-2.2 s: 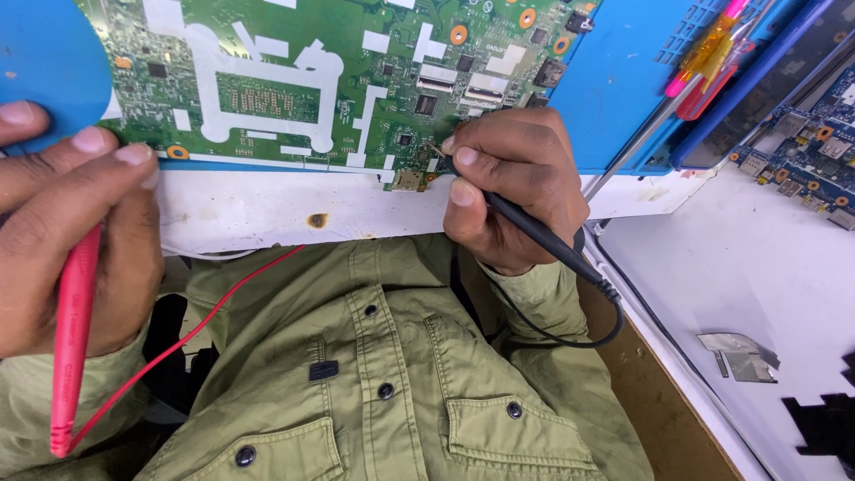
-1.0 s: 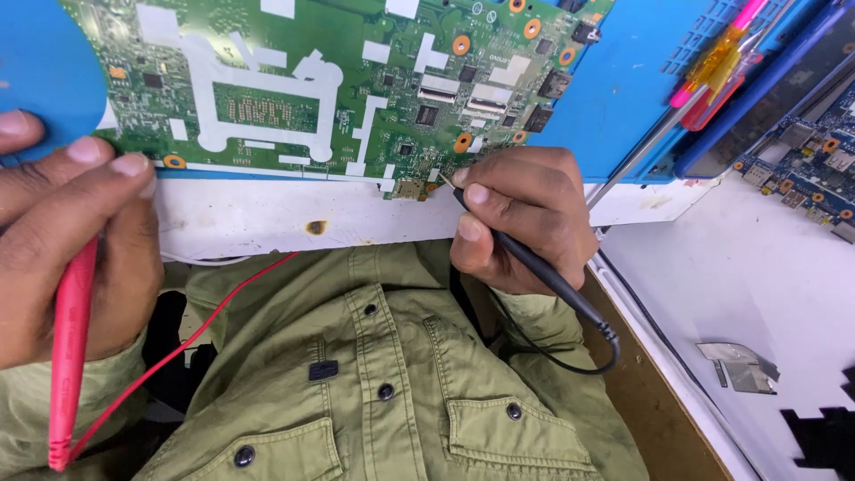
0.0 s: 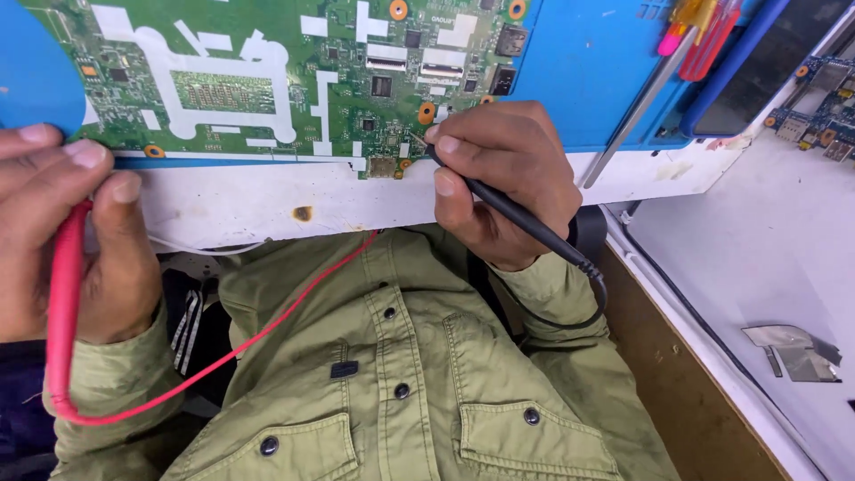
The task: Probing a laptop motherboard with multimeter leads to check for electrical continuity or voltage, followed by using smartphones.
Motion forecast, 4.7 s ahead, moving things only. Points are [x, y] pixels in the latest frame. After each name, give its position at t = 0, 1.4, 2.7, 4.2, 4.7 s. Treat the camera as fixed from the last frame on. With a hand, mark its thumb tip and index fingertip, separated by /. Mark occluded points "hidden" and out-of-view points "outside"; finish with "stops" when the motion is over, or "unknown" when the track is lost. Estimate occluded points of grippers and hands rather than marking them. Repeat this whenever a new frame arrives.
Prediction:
red multimeter probe: [67, 261] [87, 267] stops
black multimeter probe: [513, 212] [507, 206] [502, 217] [488, 224] [488, 224]
left hand: [117, 185]/[95, 161] [123, 151]/[114, 156] [122, 157]/[110, 153] [125, 154]/[118, 155] [125, 150]/[115, 155]
right hand: [449, 190]/[451, 157] [445, 183]/[446, 148] [440, 193]/[443, 159] [424, 203]/[424, 174] [425, 203]/[423, 172]

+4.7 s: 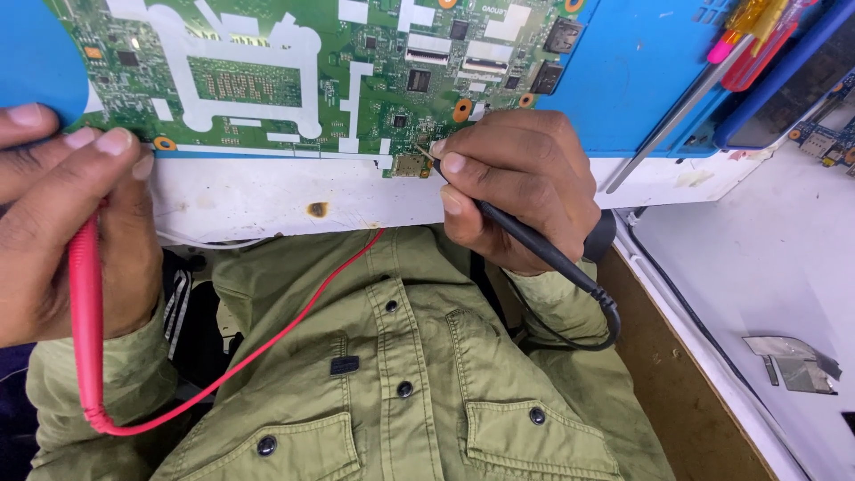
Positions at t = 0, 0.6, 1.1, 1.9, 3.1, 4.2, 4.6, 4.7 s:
red multimeter probe: [84, 267] [85, 268] [86, 267] [85, 269] [112, 273] stops
black multimeter probe: [521, 232] [519, 231] [517, 230] [517, 230] [526, 218] stops
left hand: [122, 138]/[112, 144] [120, 142]/[110, 143] [120, 141]/[112, 143] [123, 143]/[111, 141] [147, 163]/[145, 149] [143, 157]/[143, 150] stops
right hand: [452, 206]/[455, 175] [449, 204]/[453, 174] [448, 203]/[451, 173] [451, 201]/[451, 168] [457, 194]/[452, 151] [457, 191]/[453, 148] stops

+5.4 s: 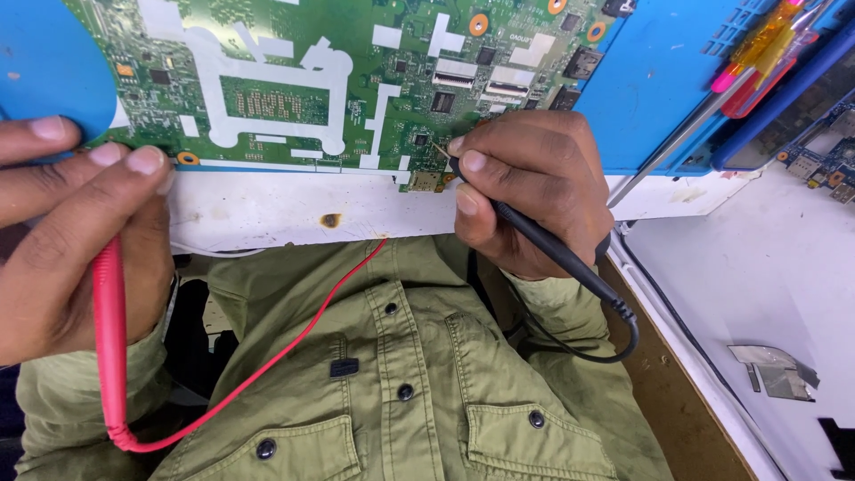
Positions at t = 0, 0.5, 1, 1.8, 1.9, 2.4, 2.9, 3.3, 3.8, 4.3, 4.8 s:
black multimeter probe: [537, 235] [540, 233] [538, 233] [539, 232] [539, 234] [516, 245] [517, 237] stops
right hand: [471, 205]/[471, 162] [473, 200]/[477, 162] [473, 203]/[474, 164] [472, 202]/[475, 162] [472, 203]/[474, 163] [452, 213]/[452, 170] [450, 204]/[454, 167] stops

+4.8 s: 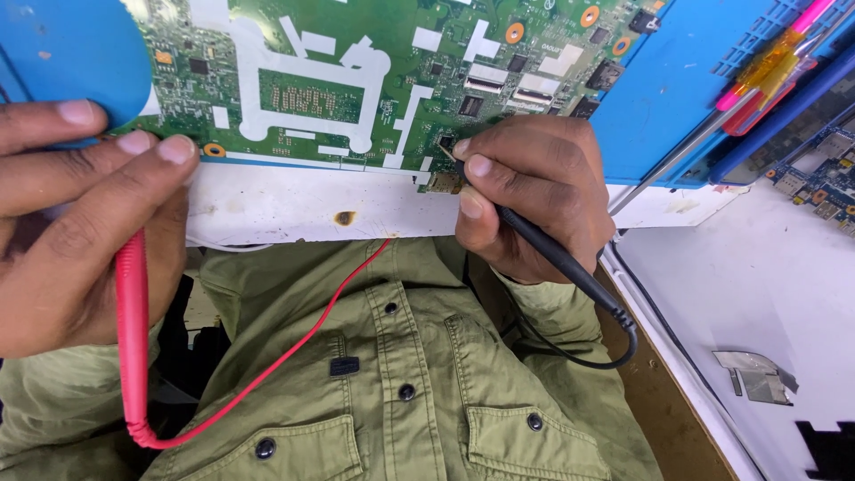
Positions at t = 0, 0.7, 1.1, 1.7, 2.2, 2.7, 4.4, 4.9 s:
red multimeter probe: [131, 281] [131, 277] [127, 277] [131, 277] [129, 277] [123, 278] [95, 350] [95, 350]
black multimeter probe: [540, 239] [540, 237] [540, 237] [539, 238] [524, 247] [522, 240] [575, 279] [655, 155]
left hand: [173, 157]/[174, 148] [170, 156]/[175, 145] [172, 156]/[173, 145] [172, 157]/[176, 144] [170, 157]/[172, 144] [156, 139]/[163, 142] unknown
right hand: [474, 204]/[482, 171] [475, 201]/[482, 169] [474, 205]/[479, 169] [472, 208]/[478, 170] [453, 213]/[459, 178] [453, 208]/[461, 179] [540, 297]/[543, 253] [672, 172]/[689, 124]

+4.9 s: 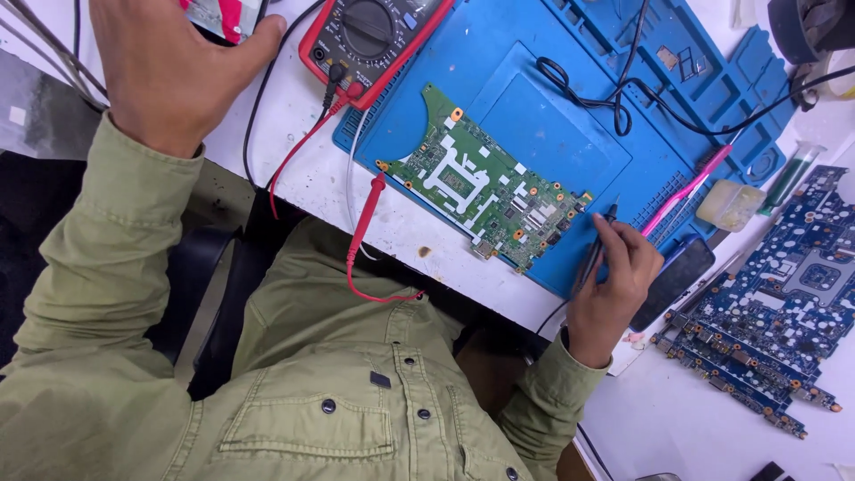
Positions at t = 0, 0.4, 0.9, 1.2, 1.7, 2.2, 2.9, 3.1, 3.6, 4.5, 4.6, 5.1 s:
red multimeter probe: [366, 216] [366, 216] [366, 216] [366, 216] [366, 216] [366, 216] [356, 242] [305, 240] [239, 261] [246, 290] stops
black multimeter probe: [594, 250] [604, 235] stops
green laptop motherboard: [490, 183] [490, 183] [490, 183] [490, 183] [490, 183] [502, 200] [493, 198] [448, 175] [385, 162] [376, 179] [376, 177] [362, 171]
smartphone in grey case: [256, 28] [274, 36] [302, 48] [513, 171] [618, 272] [626, 292] [626, 303] [633, 293] [608, 207] [606, 194] stops
smartphone in blue case: [677, 279] [677, 279] [677, 279] [677, 279] [677, 279] [677, 279] [677, 279] [677, 279] [677, 279] [675, 283] [676, 285] [539, 230]
right hand: [598, 240]/[599, 217] [606, 267]/[618, 242] [581, 268]/[600, 240] [540, 278]/[519, 201] [637, 314]/[595, 238] [630, 321]/[588, 257] [632, 336]/[587, 261] [643, 339]/[602, 258] [568, 240]/[608, 200] [645, 285]/[717, 298] [643, 279]/[712, 297] [510, 243]/[607, 227]

